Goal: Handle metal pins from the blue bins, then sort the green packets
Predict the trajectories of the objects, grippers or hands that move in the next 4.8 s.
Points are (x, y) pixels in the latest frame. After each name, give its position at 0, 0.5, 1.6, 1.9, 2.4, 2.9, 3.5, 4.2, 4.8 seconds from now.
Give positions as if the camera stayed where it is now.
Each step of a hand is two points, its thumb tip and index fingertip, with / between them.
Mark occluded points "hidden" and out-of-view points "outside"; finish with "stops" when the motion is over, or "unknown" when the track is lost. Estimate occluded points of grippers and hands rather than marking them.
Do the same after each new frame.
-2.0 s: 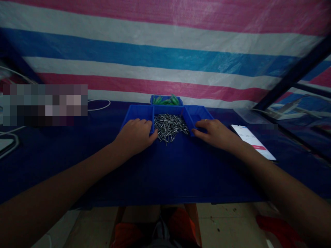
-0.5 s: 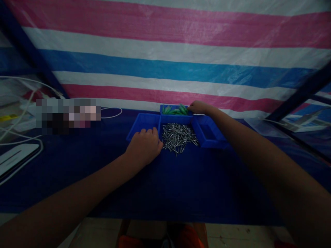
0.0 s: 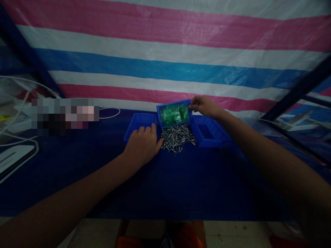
blue plastic bin: (174, 114) (179, 114) (186, 96) (176, 99) (172, 105) (174, 109) (175, 112) stops
pile of green packets: (174, 115) (179, 133) (181, 141) (181, 141) (181, 141) (181, 141) (181, 141) (183, 140) (178, 137)
left hand: (161, 137)/(154, 125) (158, 124)/(154, 116) (192, 194)/(193, 187) (191, 194)/(193, 187) (190, 192)/(190, 189) (191, 192)/(190, 189) (190, 193)/(190, 189) (224, 198)/(225, 193) (196, 167)/(194, 166)
right hand: (189, 107)/(189, 107) (195, 117)/(199, 115) (206, 104)/(207, 102) (192, 100)/(192, 98) (185, 104)/(185, 102) unknown

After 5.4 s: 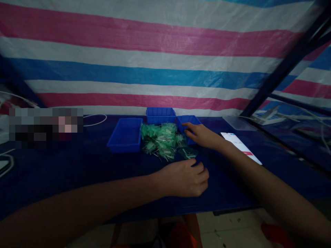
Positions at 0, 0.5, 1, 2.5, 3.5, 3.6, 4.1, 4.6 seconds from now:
blue plastic bin: (126, 134) (126, 134) (126, 134) (130, 127) (130, 132) (130, 132) (130, 132) (133, 134)
left hand: (201, 180)/(201, 178) (179, 167)/(181, 165) (173, 163)/(173, 163) (146, 141)/(141, 137) (134, 117)/(143, 115) (137, 116)/(148, 113) (146, 118)/(149, 117) (146, 119)/(150, 116)
right hand: (185, 132)/(180, 126) (186, 132)/(180, 127) (185, 133)/(180, 128) (180, 138)/(178, 127) (184, 116)/(172, 113) (182, 117)/(171, 116) (179, 118)/(170, 118) (179, 120)/(169, 115)

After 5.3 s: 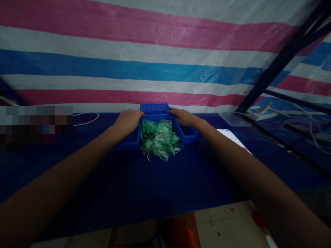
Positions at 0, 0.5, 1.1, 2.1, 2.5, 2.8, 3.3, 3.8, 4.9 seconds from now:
left hand: (139, 118)/(143, 116) (136, 114)/(141, 108) (144, 145)/(144, 143) (157, 172)/(154, 176) (156, 170)/(159, 169) (155, 171)/(158, 170) (154, 171)/(154, 172) (157, 177)/(153, 176) (155, 172)/(155, 171)
right hand: (174, 118)/(166, 113) (182, 112)/(170, 104) (165, 158)/(163, 154) (163, 175)/(165, 174) (167, 166)/(167, 166) (168, 167)/(166, 166) (169, 172)/(170, 170) (168, 174)/(170, 172) (170, 172)/(168, 170)

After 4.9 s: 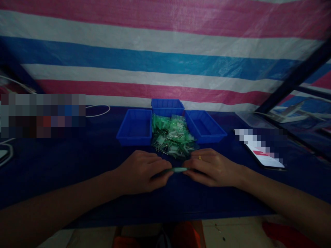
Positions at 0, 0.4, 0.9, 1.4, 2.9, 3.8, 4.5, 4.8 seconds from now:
left hand: (170, 171)/(169, 170) (169, 175)/(171, 174) (171, 175)/(173, 173) (171, 173)/(163, 176) (177, 189)/(177, 180) (170, 172)/(169, 173) (169, 178)/(179, 167) (169, 177)/(179, 163)
right hand: (187, 172)/(184, 170) (188, 173)/(185, 171) (187, 173)/(185, 172) (187, 171)/(192, 175) (184, 195)/(184, 184) (186, 177)/(184, 172) (186, 176)/(179, 169) (186, 175)/(182, 171)

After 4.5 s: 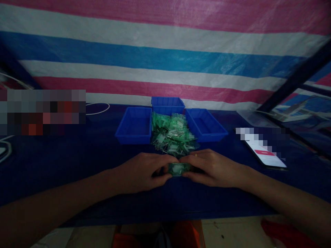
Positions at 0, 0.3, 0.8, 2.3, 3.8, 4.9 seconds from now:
small green packet: (177, 169) (177, 168) (177, 171) (177, 163) (180, 158) (181, 161)
left hand: (168, 177)/(178, 166) (169, 176)/(178, 162) (170, 177)/(180, 166) (174, 174)/(165, 176) (167, 163)/(173, 163) (174, 175)/(182, 173)
right hand: (186, 176)/(178, 168) (186, 175)/(181, 170) (185, 176)/(183, 173) (188, 160)/(198, 163) (184, 163)/(182, 156) (181, 182)/(179, 171)

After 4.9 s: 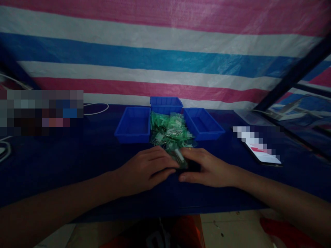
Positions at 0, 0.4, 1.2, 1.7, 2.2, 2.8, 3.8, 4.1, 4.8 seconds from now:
small green packet: (179, 158) (182, 156) (177, 153) (175, 152) (182, 134) (165, 105) hidden hidden hidden
small green packet: hidden hidden hidden hidden hidden hidden (169, 154) (171, 157) (174, 164)
left hand: (173, 172)/(180, 170) (167, 160)/(172, 152) (164, 156)/(170, 155) (166, 155)/(168, 154) (164, 166)/(173, 164) (164, 175)/(169, 174) (169, 165)/(165, 162) (169, 167)/(164, 169) (168, 169)/(164, 171)
right hand: (180, 179)/(178, 168) (182, 165)/(186, 168) (189, 154)/(182, 151) (190, 159)/(184, 160) (192, 135)/(186, 136) (178, 115)/(174, 108) (178, 155)/(177, 158) (177, 164)/(183, 167) (175, 171)/(176, 171)

